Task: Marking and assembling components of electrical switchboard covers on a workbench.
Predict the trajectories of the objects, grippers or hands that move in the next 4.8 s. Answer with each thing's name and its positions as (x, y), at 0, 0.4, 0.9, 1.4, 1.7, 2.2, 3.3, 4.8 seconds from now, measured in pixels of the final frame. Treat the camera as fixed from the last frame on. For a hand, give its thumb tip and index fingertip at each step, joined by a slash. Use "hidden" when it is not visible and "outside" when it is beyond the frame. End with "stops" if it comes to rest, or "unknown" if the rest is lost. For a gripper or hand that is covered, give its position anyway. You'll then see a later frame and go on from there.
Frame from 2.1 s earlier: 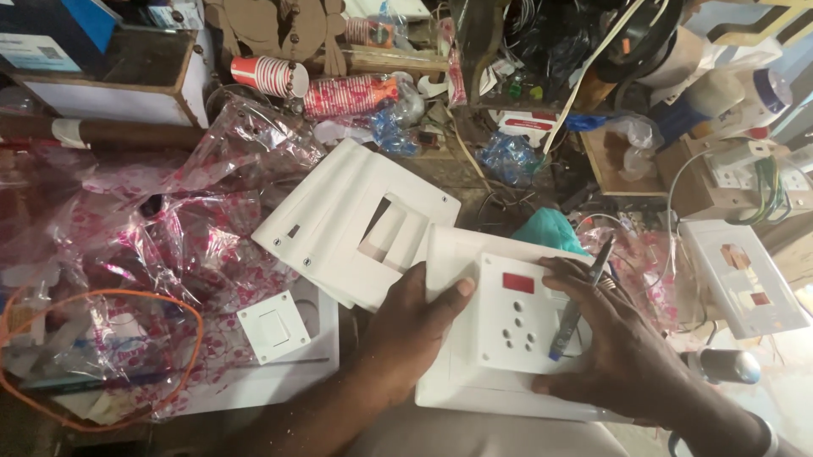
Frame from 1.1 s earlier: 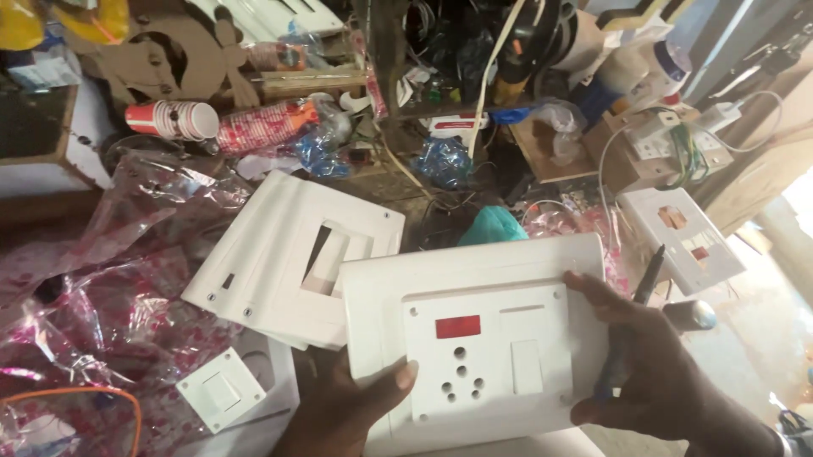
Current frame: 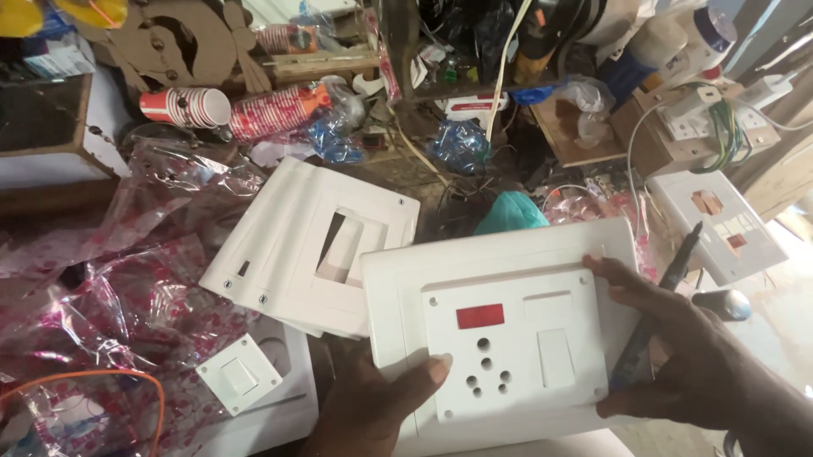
large white switchboard cover: (506, 338) (505, 336) (506, 332) (506, 334) (505, 336) (499, 342) (468, 341) (475, 336)
white socket and switch plate with red indicator: (514, 344) (513, 339) (515, 336) (512, 338) (511, 341) (504, 345) (476, 343) (491, 346)
dark marker pen with blue cap: (657, 306) (644, 295) (644, 292) (643, 297) (640, 297) (743, 256) (639, 356) (637, 294)
left hand: (438, 369)/(411, 305) (442, 370)/(437, 321) (443, 365)/(450, 332) (440, 365)/(446, 326) (443, 367)/(433, 317) (433, 377)/(423, 313) (419, 372)/(399, 313) (428, 379)/(408, 307)
right hand: (603, 405)/(610, 283) (603, 396)/(605, 280) (607, 391)/(607, 279) (603, 395)/(604, 279) (602, 395)/(603, 282) (728, 318)/(708, 247) (662, 360)/(643, 337) (648, 302)/(641, 291)

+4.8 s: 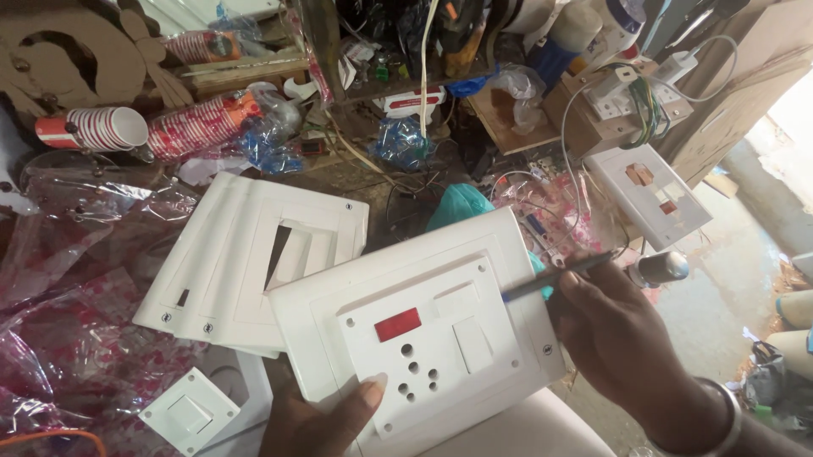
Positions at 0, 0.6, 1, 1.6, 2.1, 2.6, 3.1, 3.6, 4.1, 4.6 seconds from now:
large white switchboard cover: (417, 336) (421, 335) (420, 333) (431, 339) (432, 346) stops
dark marker pen with blue cap: (563, 273) (574, 298) (548, 242) (519, 202) (385, 210) (341, 225) (340, 225) (409, 205) (465, 189) (373, 219)
left hand: (371, 389)/(349, 317) (375, 387)/(351, 314) (376, 382)/(350, 316) (387, 378)/(350, 309) (386, 385)/(379, 332) (386, 386)/(378, 332) (387, 384)/(376, 333) (383, 390)/(377, 335) (383, 395)/(349, 316) (385, 388)/(370, 329)
right hand: (573, 279)/(566, 270) (581, 304)/(569, 290) (561, 242)/(548, 218) (536, 189)/(517, 166) (385, 201)/(363, 166) (336, 229)/(312, 182) (338, 237)/(311, 177) (406, 218)/(381, 162) (473, 200)/(441, 160) (372, 230)/(348, 173)

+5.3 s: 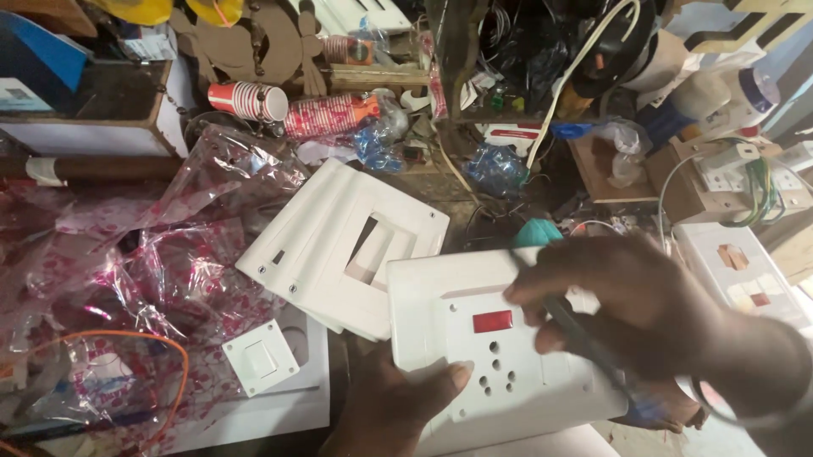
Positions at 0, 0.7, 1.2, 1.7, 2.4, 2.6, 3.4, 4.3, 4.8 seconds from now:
dark marker pen with blue cap: (582, 338) (521, 338) (503, 352) (533, 349) (490, 434) (480, 430) (548, 435) (513, 325) (494, 326)
left hand: (461, 374)/(455, 326) (463, 377)/(463, 336) (462, 376)/(461, 332) (460, 376)/(460, 341) (459, 372)/(463, 329) (457, 371)/(462, 333) (457, 370)/(459, 337) (459, 375)/(458, 342) (460, 376)/(460, 346)
right hand: (534, 348)/(523, 303) (497, 350)/(490, 317) (482, 354)/(482, 333) (502, 363)/(505, 342) outside/(508, 437) outside/(494, 440) (525, 452)/(531, 426) (481, 337)/(479, 311) (473, 336)/(469, 315)

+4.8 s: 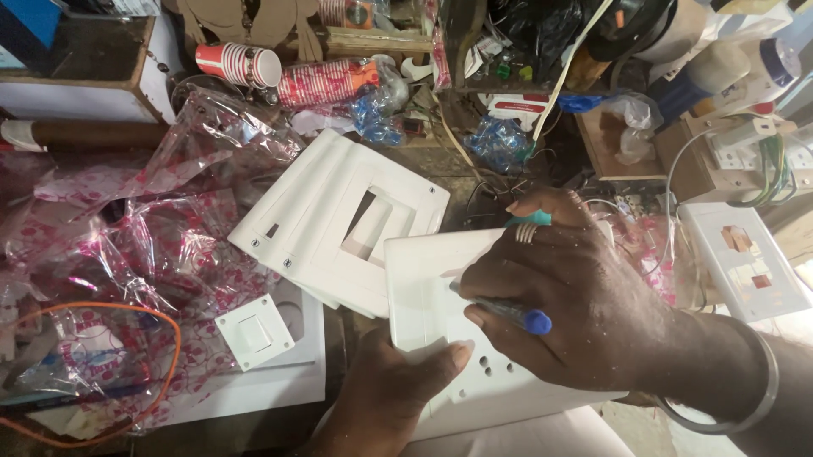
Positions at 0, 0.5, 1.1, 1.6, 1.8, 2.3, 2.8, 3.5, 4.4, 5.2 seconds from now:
white socket and switch plate with red indicator: (514, 333) (515, 325) (520, 330) (522, 339) (521, 341) (517, 339) (511, 339) (509, 342) (504, 346) (517, 338)
dark marker pen with blue cap: (500, 306) (579, 302) (696, 277) (716, 301) (697, 299) (730, 359) (731, 432) (692, 419) (757, 453) (743, 407)
left hand: (461, 355)/(461, 324) (458, 350)/(457, 316) (462, 355)/(458, 305) (464, 362)/(445, 295) (464, 363)/(451, 309) (460, 363)/(447, 308) (454, 361)/(428, 295) (450, 366)/(428, 304) (446, 365)/(437, 316) (457, 362)/(448, 318)
right hand: (477, 316)/(474, 294) (525, 310)/(525, 285) (697, 332)/(693, 292) (671, 296)/(674, 281) (649, 301)/(656, 278) (680, 343)/(681, 327) (678, 420)/(686, 398) (634, 412)/(653, 397) (694, 434)/(702, 411) (698, 394)/(714, 356)

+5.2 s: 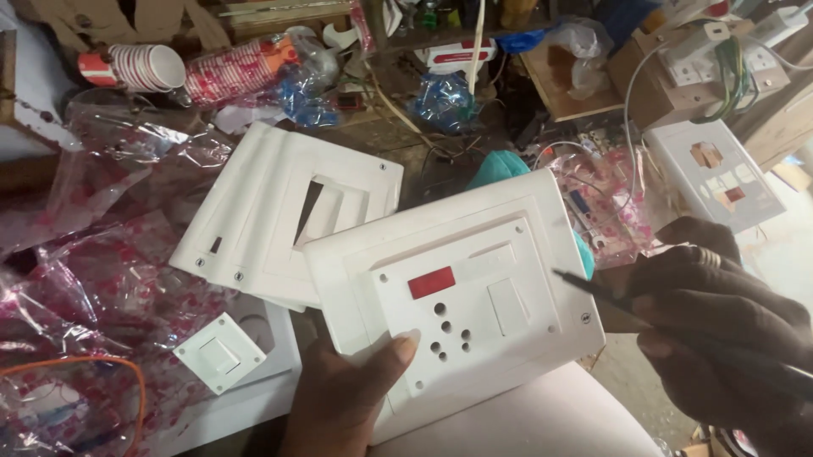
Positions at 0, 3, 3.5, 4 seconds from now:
large white switchboard cover: (457, 305) hidden hidden (469, 323)
white socket and switch plate with red indicator: (466, 306) hidden hidden (484, 347)
dark marker pen with blue cap: (680, 336) (711, 299) (797, 284) (576, 278)
right hand: (638, 331)/(647, 290) (633, 290)/(656, 273) (745, 312)/(759, 252) (554, 401)/(555, 281)

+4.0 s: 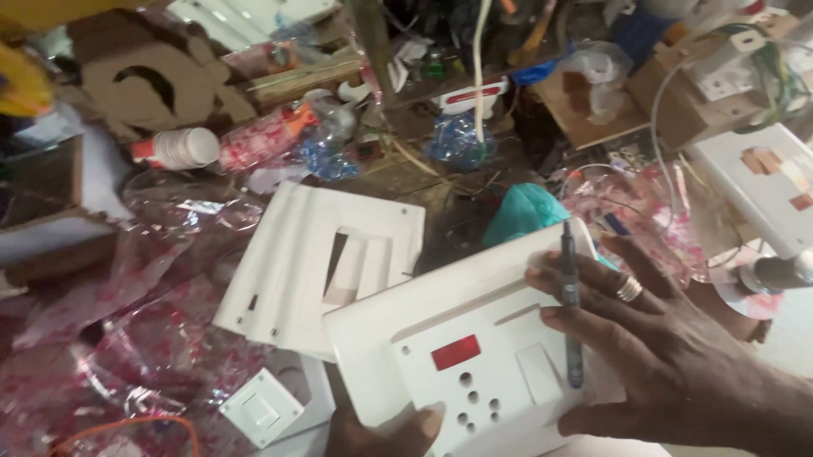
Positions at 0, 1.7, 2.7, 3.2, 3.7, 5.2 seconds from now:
large white switchboard cover: (476, 355) (460, 360) (416, 325) (435, 303) hidden (443, 295)
white socket and switch plate with red indicator: (493, 378) (462, 387) (419, 320) (437, 297) hidden (454, 294)
dark marker pen with blue cap: (572, 305) (637, 281) (440, 273) (468, 258) hidden (470, 266)
clear plastic wrap with pink floral print: (140, 336) (140, 336) (140, 336) (140, 336) (140, 336) (116, 347)
left hand: outside/(415, 390) (392, 446)/(377, 378) (374, 359)/(377, 331) (379, 338)/(373, 313) outside (201, 337)/(189, 311)
right hand: (567, 432)/(548, 311) (607, 402)/(617, 272) (466, 356)/(424, 271) (472, 316)/(451, 257) unknown

